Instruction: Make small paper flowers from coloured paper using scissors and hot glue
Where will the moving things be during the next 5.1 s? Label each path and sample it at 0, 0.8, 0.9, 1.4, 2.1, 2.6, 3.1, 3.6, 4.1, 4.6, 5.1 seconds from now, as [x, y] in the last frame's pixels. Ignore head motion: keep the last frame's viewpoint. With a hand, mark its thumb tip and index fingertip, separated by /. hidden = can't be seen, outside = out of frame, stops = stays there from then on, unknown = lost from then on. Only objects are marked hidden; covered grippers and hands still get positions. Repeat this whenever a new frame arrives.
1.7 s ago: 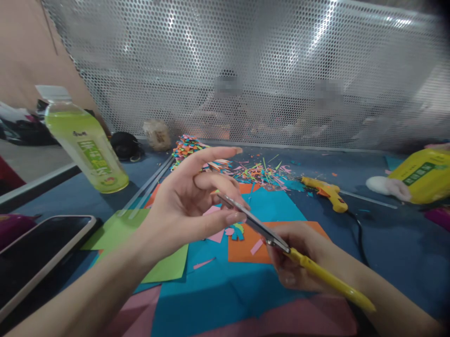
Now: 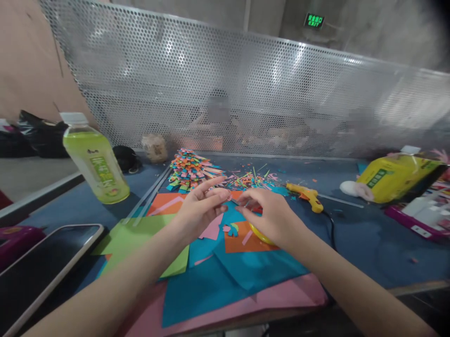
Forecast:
tiny pink paper strip: [229, 195] [231, 200] [231, 200] [227, 198] [232, 202] [235, 201] [235, 203] hidden hidden hidden hidden
left hand: [227, 193]/[225, 178] [227, 199]/[224, 189] [227, 199]/[224, 190] [225, 198]/[220, 189] [226, 200]/[224, 194] [233, 201]/[230, 193] [232, 208]/[230, 197] [208, 201]/[216, 189] [212, 207]/[220, 188] [214, 210]/[222, 194] [220, 210]/[231, 196]
right hand: [239, 207]/[237, 205] [235, 203]/[227, 204] [235, 202]/[229, 203] [267, 174]/[258, 169] [234, 205]/[232, 207] [238, 202]/[236, 208] [246, 211]/[237, 207] [248, 205]/[239, 200] [254, 200]/[240, 191] [252, 199]/[238, 193] [252, 190]/[244, 189]

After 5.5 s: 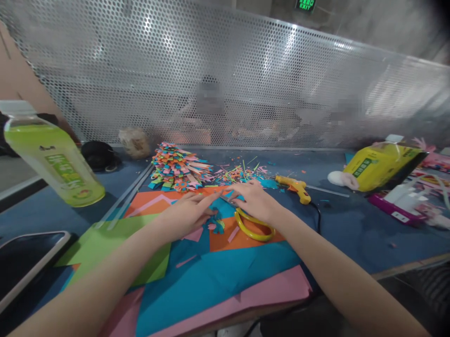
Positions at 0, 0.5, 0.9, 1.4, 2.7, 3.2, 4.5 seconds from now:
yellow hot glue gun: [295, 186] [295, 186] [295, 186] [295, 186] [295, 186] [290, 184] [259, 167]
small layered paper flower: [217, 227] [217, 227] [219, 223] [221, 211] [224, 201] [224, 207] [211, 202]
left hand: [210, 214]/[221, 194] [212, 216]/[223, 200] [215, 224]/[228, 213] [218, 209]/[216, 196] [221, 208]/[218, 198] [212, 210]/[220, 211] [200, 212]/[198, 215]
right hand: [235, 199]/[225, 192] [261, 181]/[257, 179] [252, 185]/[253, 187] [233, 197]/[230, 193] [226, 201]/[228, 201] [282, 185]/[301, 188] [262, 182]/[273, 158]

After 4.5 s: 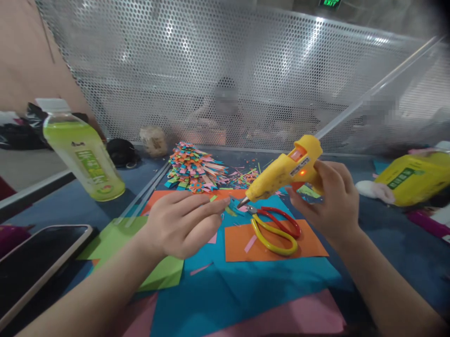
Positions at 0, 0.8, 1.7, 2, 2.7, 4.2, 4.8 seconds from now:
yellow hot glue gun: [287, 171] [281, 175] [284, 174] [282, 174] [286, 173] [311, 184] [319, 197]
small layered paper flower: [233, 207] [234, 207] [234, 205] [235, 205] [232, 204] [230, 194] [225, 195]
left hand: [221, 217]/[219, 220] [220, 218]/[220, 219] [218, 216]/[218, 222] [219, 216]/[222, 220] [215, 213]/[218, 214] [214, 198]/[216, 195] [213, 198]/[215, 196]
right hand: [288, 188]/[307, 162] [290, 188]/[300, 168] [296, 187]/[304, 166] [296, 187]/[302, 167] [300, 185]/[306, 164] [307, 187]/[312, 190] [249, 226]/[241, 218]

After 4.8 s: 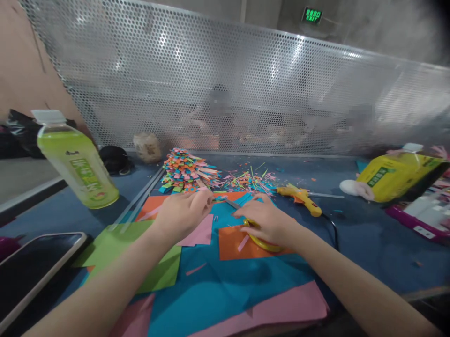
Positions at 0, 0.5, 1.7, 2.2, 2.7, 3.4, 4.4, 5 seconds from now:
small layered paper flower: [219, 198] [222, 200] [233, 210] [241, 212] [240, 211] [244, 212] [245, 217] [245, 217]
tiny pink paper strip: [216, 218] [216, 218] [244, 210] [249, 207] [249, 207] [251, 208] [251, 219] [251, 219]
left hand: [207, 201]/[209, 199] [209, 201]/[211, 200] [219, 216]/[219, 223] [232, 222]/[231, 213] [233, 217]/[224, 202] [228, 215]/[228, 209] [228, 226]/[237, 229] [225, 230]/[237, 232]
right hand: [241, 227]/[234, 220] [234, 225]/[228, 222] [258, 209]/[264, 188] [256, 206]/[266, 191] [256, 203]/[262, 192] [260, 204]/[265, 194] [261, 221]/[262, 215] [261, 223]/[262, 211]

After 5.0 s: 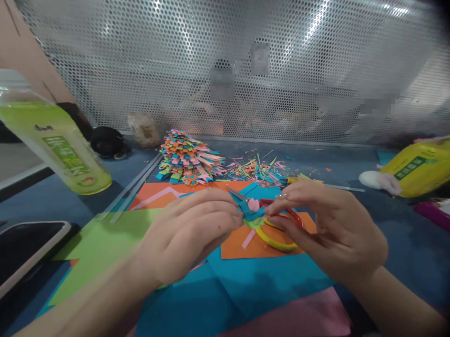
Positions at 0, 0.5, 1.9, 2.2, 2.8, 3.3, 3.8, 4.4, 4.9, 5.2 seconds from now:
small layered paper flower: [254, 213] [255, 214] [255, 214] [254, 211] [258, 211] [263, 221] [261, 222] [263, 224] [262, 222] [261, 220]
tiny pink paper strip: [263, 217] [262, 220] [264, 220] [263, 215] hidden hidden [273, 229] stops
left hand: [227, 228]/[243, 233] [228, 229]/[244, 235] [226, 229]/[242, 229] [232, 213]/[241, 221] [243, 213]/[229, 188] [243, 224]/[247, 229] [236, 227]/[247, 240] [238, 226]/[254, 232] stops
right hand: [274, 221]/[280, 207] [279, 229]/[269, 223] [291, 232]/[275, 230] [286, 225]/[274, 217] [280, 208]/[283, 187] [285, 217]/[286, 202] [291, 223]/[283, 226] [286, 220]/[278, 225] [292, 226]/[303, 200] [290, 224]/[289, 203]

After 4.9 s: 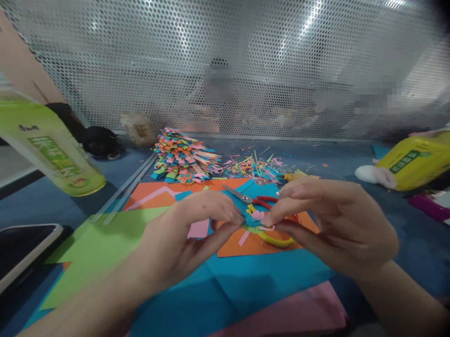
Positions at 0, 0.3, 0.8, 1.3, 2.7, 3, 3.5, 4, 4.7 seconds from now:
small layered paper flower: [255, 220] [253, 218] [252, 217] [255, 220] [253, 218] [252, 216] [254, 218] [252, 215] [250, 206]
left hand: [231, 223]/[244, 230] [230, 221]/[244, 229] [229, 229]/[241, 238] [214, 240]/[242, 239] [217, 238]/[243, 238] [216, 240]/[241, 238] [215, 238]/[242, 237] [229, 229]/[239, 232] [241, 210]/[222, 190]
right hand: [285, 223]/[293, 196] [283, 221]/[280, 200] [281, 232]/[274, 230] unknown

